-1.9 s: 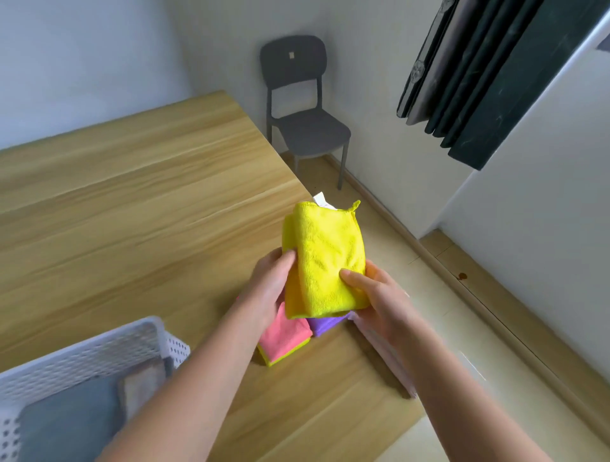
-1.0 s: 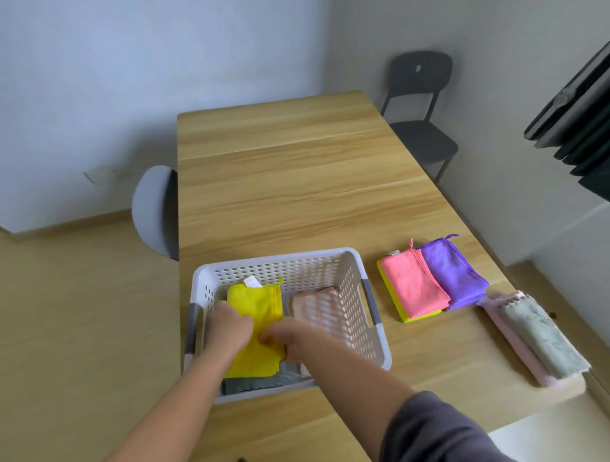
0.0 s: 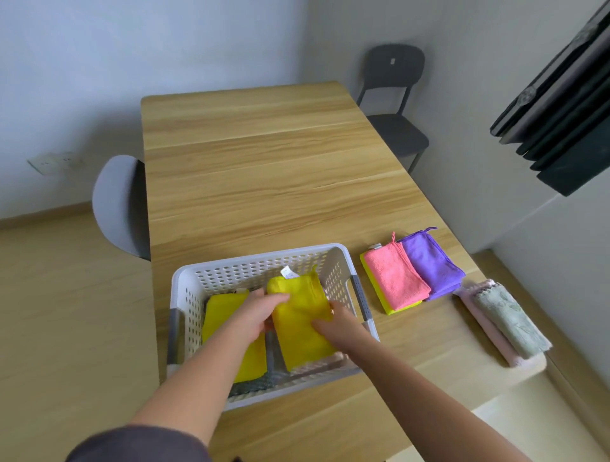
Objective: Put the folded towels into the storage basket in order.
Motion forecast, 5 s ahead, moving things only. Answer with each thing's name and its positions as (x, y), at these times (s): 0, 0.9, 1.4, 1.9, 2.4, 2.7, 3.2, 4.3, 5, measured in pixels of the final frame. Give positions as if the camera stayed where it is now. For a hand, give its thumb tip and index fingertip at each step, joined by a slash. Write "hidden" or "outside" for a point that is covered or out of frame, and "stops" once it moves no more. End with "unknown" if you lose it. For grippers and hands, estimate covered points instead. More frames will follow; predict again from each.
folded yellow towel: (229, 333) (229, 333) (235, 349) (250, 329) stops
folded purple towel: (434, 262) (434, 262) (434, 262) (434, 262) (434, 262) (434, 262) (434, 262) (452, 237) (346, 285)
folded purple towel: hidden hidden hidden hidden hidden hidden hidden (398, 234) (241, 297)
left hand: (292, 299)/(291, 297) (244, 343)/(256, 335) (241, 317)/(246, 302) (234, 326)/(248, 302) (270, 355)/(261, 309) (278, 337)/(269, 293) (409, 250)/(414, 251) (439, 230)/(430, 232) (243, 283)/(246, 284)
right hand: (316, 319)/(321, 301) (316, 333)/(295, 298) (316, 334)/(295, 299) (315, 332)/(295, 295) (317, 329)/(297, 295) (314, 328)/(296, 292) (447, 259)/(442, 245) (463, 241)/(442, 238) (350, 290)/(346, 269)

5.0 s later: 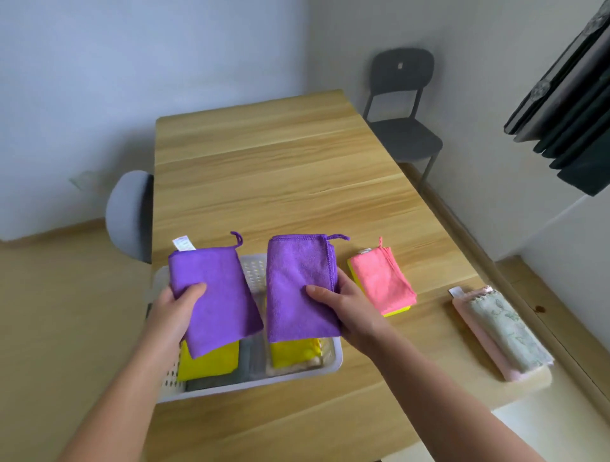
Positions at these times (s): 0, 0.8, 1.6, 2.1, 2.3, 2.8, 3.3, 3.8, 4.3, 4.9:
folded purple towel: (302, 288) (214, 339) (203, 331) stops
folded purple towel: (214, 298) (157, 324) (274, 318) (284, 316) (289, 315) stops
folded pale pink towel: (483, 335) (483, 335) (483, 335) (483, 335) (483, 335) (483, 335) (483, 335) (483, 335) (483, 335) (455, 320)
grey-green patterned towel: (510, 330) (510, 330) (510, 330) (510, 330) (510, 330) (510, 330) (510, 330) (510, 330) (498, 330) (475, 327)
left hand: (204, 284)/(205, 285) (145, 309)/(151, 306) (258, 300)/(260, 301) (257, 300)/(256, 289) (233, 341)/(234, 315) (247, 350)/(248, 312) (240, 335)/(219, 294) (276, 283)/(267, 262) (465, 319)/(474, 323) (468, 312)/(462, 315)
right hand: (301, 291)/(303, 272) (208, 346)/(210, 331) (290, 324)/(298, 308) (309, 326)/(303, 287) (295, 311)/(294, 289) (265, 342)/(277, 303) (285, 329)/(281, 289) (321, 291)/(303, 269) (514, 318)/(516, 303) (478, 317)/(475, 320)

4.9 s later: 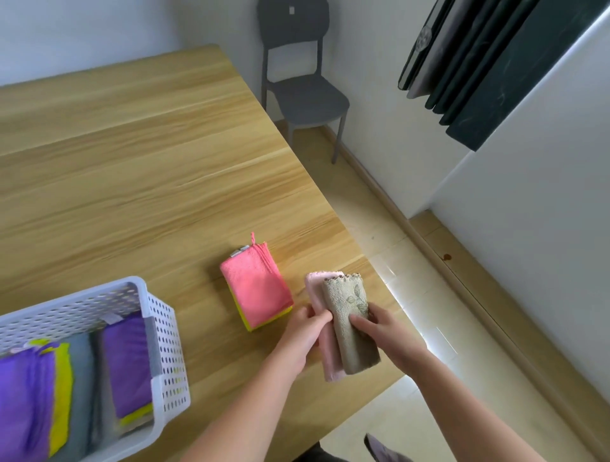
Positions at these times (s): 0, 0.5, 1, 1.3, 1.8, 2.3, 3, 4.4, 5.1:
folded pale pink towel: (324, 324) (121, 309) outside outside outside outside (18, 398) (75, 390) (75, 390)
grey-green patterned towel: (351, 322) (172, 324) (19, 389) (81, 394) (72, 383) (70, 387) hidden hidden hidden
left hand: (334, 315)/(333, 315) (147, 312)/(121, 279) outside outside outside outside (11, 385)/(20, 366) (104, 415)/(80, 340) (57, 332)/(84, 312)
right hand: (347, 316)/(348, 317) (156, 330)/(182, 304) outside/(20, 371) (77, 386)/(99, 369) (94, 378)/(114, 344) (82, 364)/(81, 311) (10, 419)/(19, 416) (146, 399)/(135, 332) (155, 348)/(138, 316)

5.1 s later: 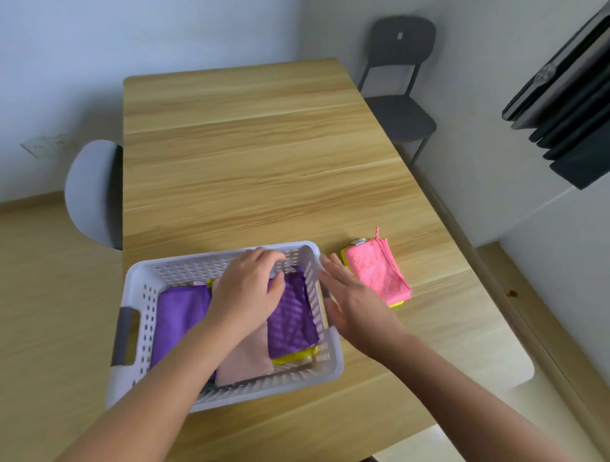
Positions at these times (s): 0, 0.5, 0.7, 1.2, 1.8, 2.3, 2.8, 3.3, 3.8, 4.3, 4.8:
folded coral pink towel: (378, 271) (378, 271) (375, 274) (400, 263) (238, 327) (221, 325) (249, 303) (278, 318) (287, 307) stops
folded yellow towel: (346, 260) (346, 260) (368, 304) (382, 260) (195, 326) (178, 285) (183, 311) (184, 324) (175, 324) stops
left hand: (281, 271)/(284, 261) (368, 258)/(362, 257) (358, 274)/(350, 277) (384, 251)/(388, 253) (206, 309)/(218, 305) (168, 303)/(170, 293) (169, 298)/(178, 296) (173, 306)/(163, 266) (220, 319)/(197, 276) (224, 320)/(203, 301) (199, 341)/(190, 306)
right hand: (333, 304)/(319, 274) (396, 271)/(402, 259) (387, 273)/(392, 266) (406, 262)/(404, 262) (258, 315)/(269, 319) (208, 321)/(207, 317) (244, 314)/(244, 305) (288, 322)/(289, 310) (274, 300)/(272, 260) (252, 325)/(257, 286) (275, 320)/(268, 286)

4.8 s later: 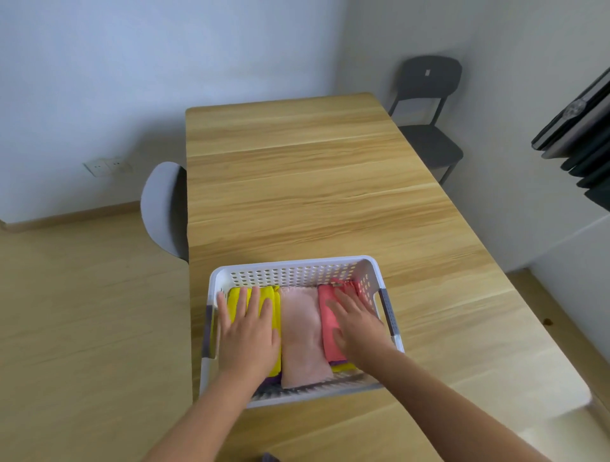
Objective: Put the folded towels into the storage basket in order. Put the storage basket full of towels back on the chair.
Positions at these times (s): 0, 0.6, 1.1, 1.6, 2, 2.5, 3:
white perforated storage basket: (300, 329) (411, 345) outside outside outside (594, 162) (490, 100)
left hand: (270, 344)/(261, 310) (325, 314)/(325, 291) (529, 318)/(533, 345) outside (607, 211)/outside (533, 163)/(542, 165) (452, 98)/(445, 103)
right hand: (339, 327)/(331, 295) (485, 317)/(474, 308) outside outside outside outside (519, 104)/(519, 99)

